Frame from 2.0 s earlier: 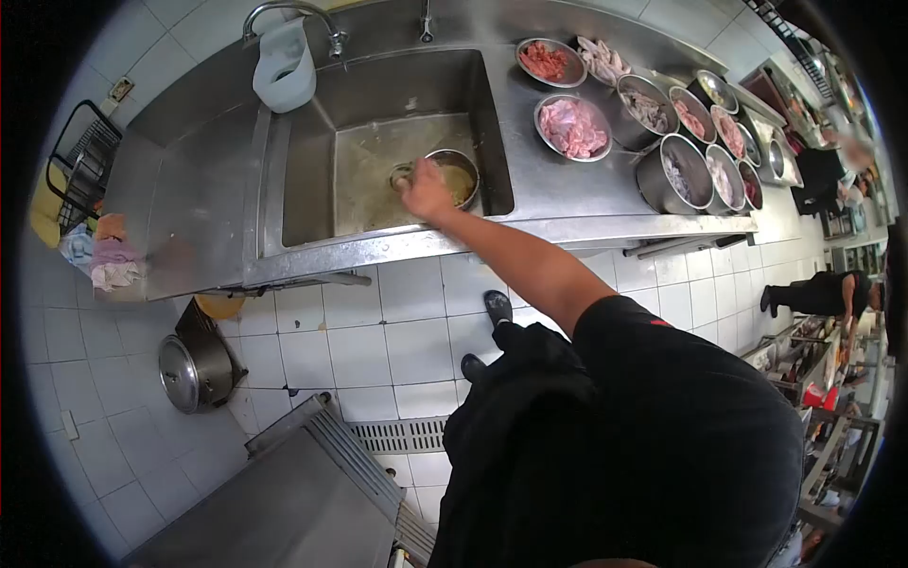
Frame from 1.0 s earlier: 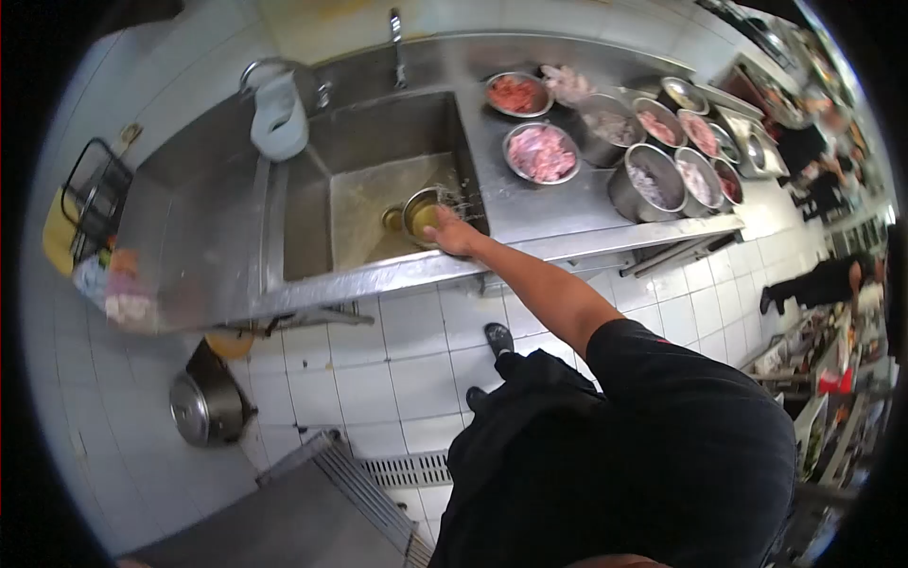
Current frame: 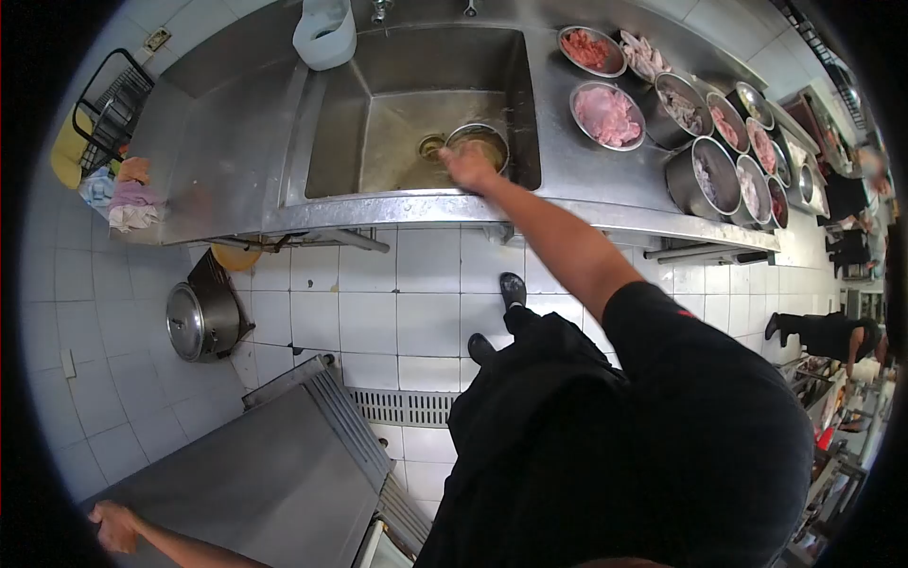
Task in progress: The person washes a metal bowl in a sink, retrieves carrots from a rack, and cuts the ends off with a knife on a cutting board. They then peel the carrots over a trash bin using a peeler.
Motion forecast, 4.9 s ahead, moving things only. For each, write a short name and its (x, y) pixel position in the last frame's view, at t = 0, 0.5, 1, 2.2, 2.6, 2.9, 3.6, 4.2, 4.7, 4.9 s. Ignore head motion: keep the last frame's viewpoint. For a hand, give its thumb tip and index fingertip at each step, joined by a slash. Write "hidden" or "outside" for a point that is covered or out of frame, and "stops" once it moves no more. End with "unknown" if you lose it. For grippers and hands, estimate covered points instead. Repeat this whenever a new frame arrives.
chrome gooseneck faucet: (470, 7) (470, 7) (470, 7) (470, 7) (470, 7) (470, 7) outside outside stops
right hand: (446, 151)/(470, 138) (604, 180)/(619, 170) (539, 163)/(565, 147) (435, 182)/(452, 188) (485, 198)/(489, 194) (496, 185)/(488, 182) (516, 165)/(517, 148) (513, 167)/(519, 155) (514, 169)/(524, 150) (515, 167)/(525, 150)

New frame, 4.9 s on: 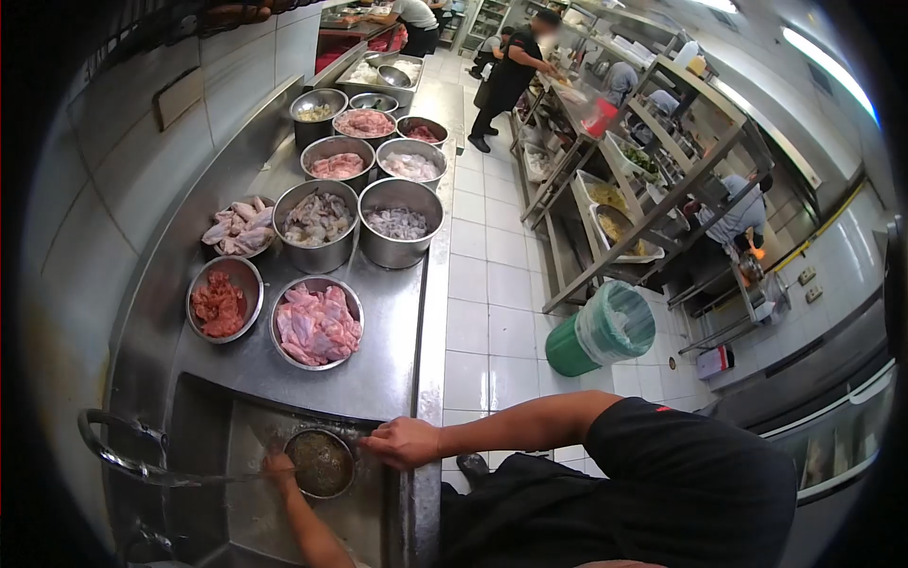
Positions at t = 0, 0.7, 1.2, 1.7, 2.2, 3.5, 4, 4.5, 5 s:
left hand: (280, 443)/(279, 446) (358, 447)/(339, 425) (293, 454)/(282, 449) (336, 531)/(326, 527) outside unknown
right hand: (382, 454)/(363, 441) (381, 454)/(364, 440) (386, 452)/(362, 438) (317, 458)/(309, 456) (202, 447)/(181, 431) unknown

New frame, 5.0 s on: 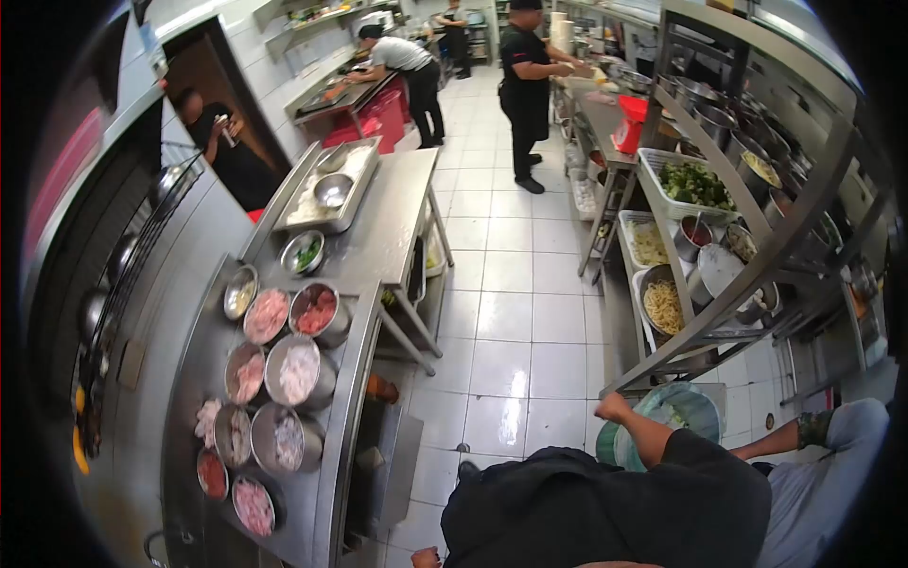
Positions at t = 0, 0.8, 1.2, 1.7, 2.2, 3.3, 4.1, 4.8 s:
left hand: (431, 540)/(432, 545) (477, 243)/(473, 247) (502, 207)/(499, 209) (473, 166)/(472, 169) (472, 100)/(467, 102) (446, 66)/(445, 64) (457, 55)/(456, 55) (497, 39)/(497, 39)
right hand: (598, 413)/(602, 415) (592, 430)/(591, 431) (596, 341)/(598, 346) (578, 214)/(577, 217) (577, 239)/(579, 238) (472, 93)/(470, 96) (493, 82)/(493, 84) outside

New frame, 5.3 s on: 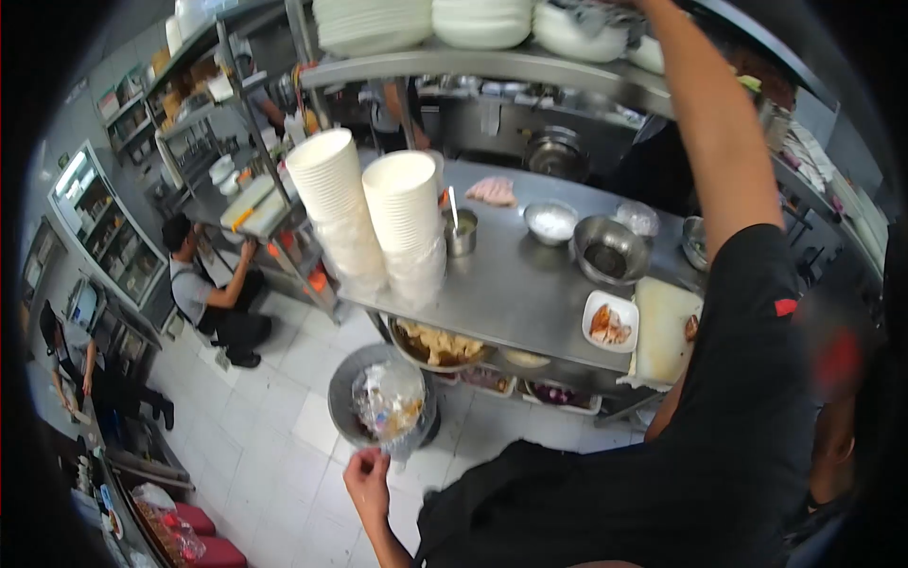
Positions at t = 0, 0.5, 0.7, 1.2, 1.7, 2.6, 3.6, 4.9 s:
gray cloth towel: (603, 14) (576, 160) (537, 294) (417, 276) (457, 312) (433, 337) hidden hidden
shallow steel bowl: (637, 219) (637, 219) (637, 219) (637, 219) (637, 219) (637, 219) (637, 219) (621, 178)

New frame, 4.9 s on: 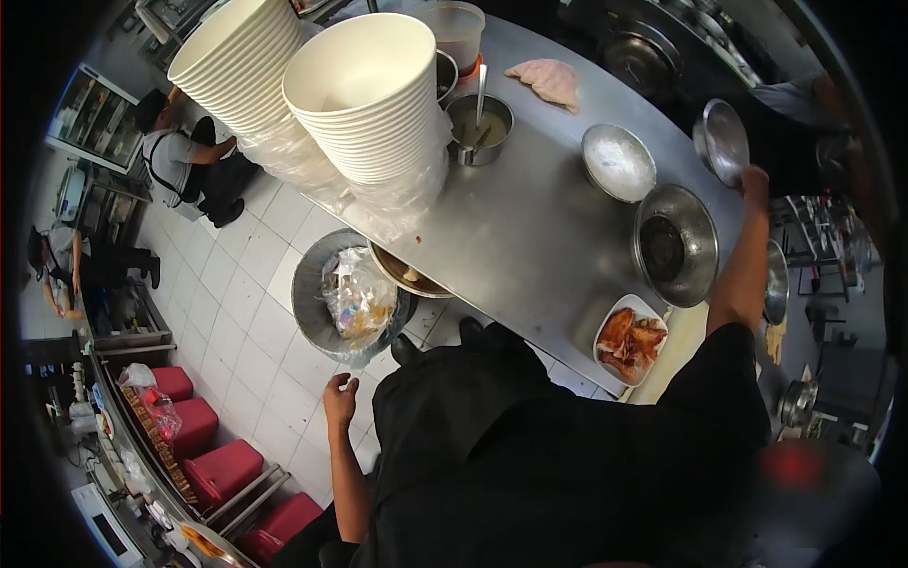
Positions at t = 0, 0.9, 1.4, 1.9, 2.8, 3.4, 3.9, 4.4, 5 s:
shallow steel bowl: (722, 142) (584, 158) (550, 259) (499, 379) (486, 371) (481, 443) (477, 492) outside outside
flour-coated steel bowl: (619, 163) (585, 168) (542, 287) (479, 422) (481, 400) (474, 478) (470, 526) outside outside
right hand: (735, 175)/(735, 177) (625, 154)/(628, 149) unknown

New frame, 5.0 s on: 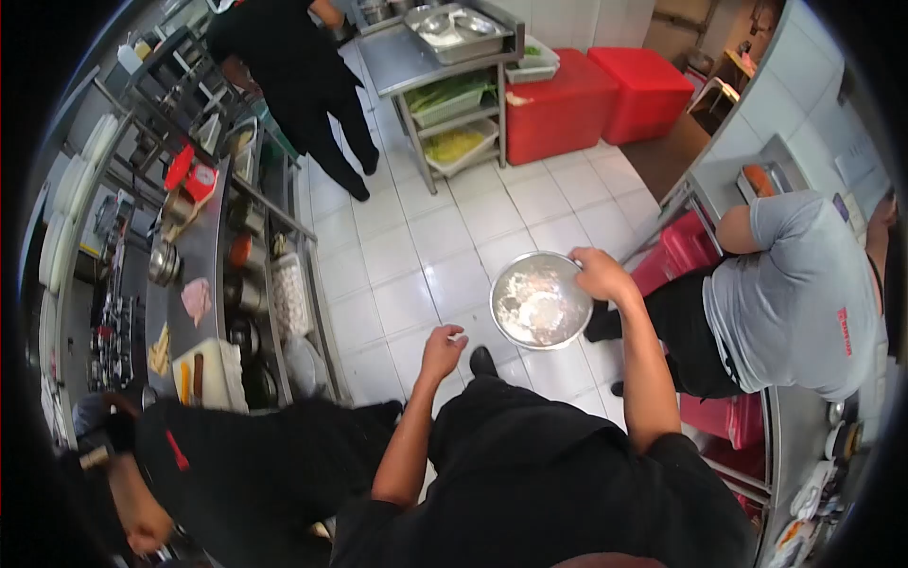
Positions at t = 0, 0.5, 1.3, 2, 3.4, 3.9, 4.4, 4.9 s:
shallow steel bowl: (541, 300) (527, 211) (323, 141) (328, 94) (315, 50) (278, 49) (275, 48) (285, 34)
flour-coated steel bowl: (541, 302) (528, 213) (324, 141) (328, 94) (316, 50) (278, 49) (275, 49) (285, 34)
left hand: (467, 342)/(462, 333) (395, 199)/(392, 195) (367, 330)/(370, 337) (278, 175)/(276, 183) (272, 130)/(272, 135) (284, 135)/(285, 142) (273, 122)/(275, 122) (262, 103)/(261, 105)
right hand: (583, 277)/(571, 263) (563, 207)/(562, 197) (335, 117)/(330, 117) (337, 80)/(336, 79) (325, 40)/(325, 39) (286, 38)/(285, 37) (283, 40)/(283, 39) (294, 28)/(296, 26)

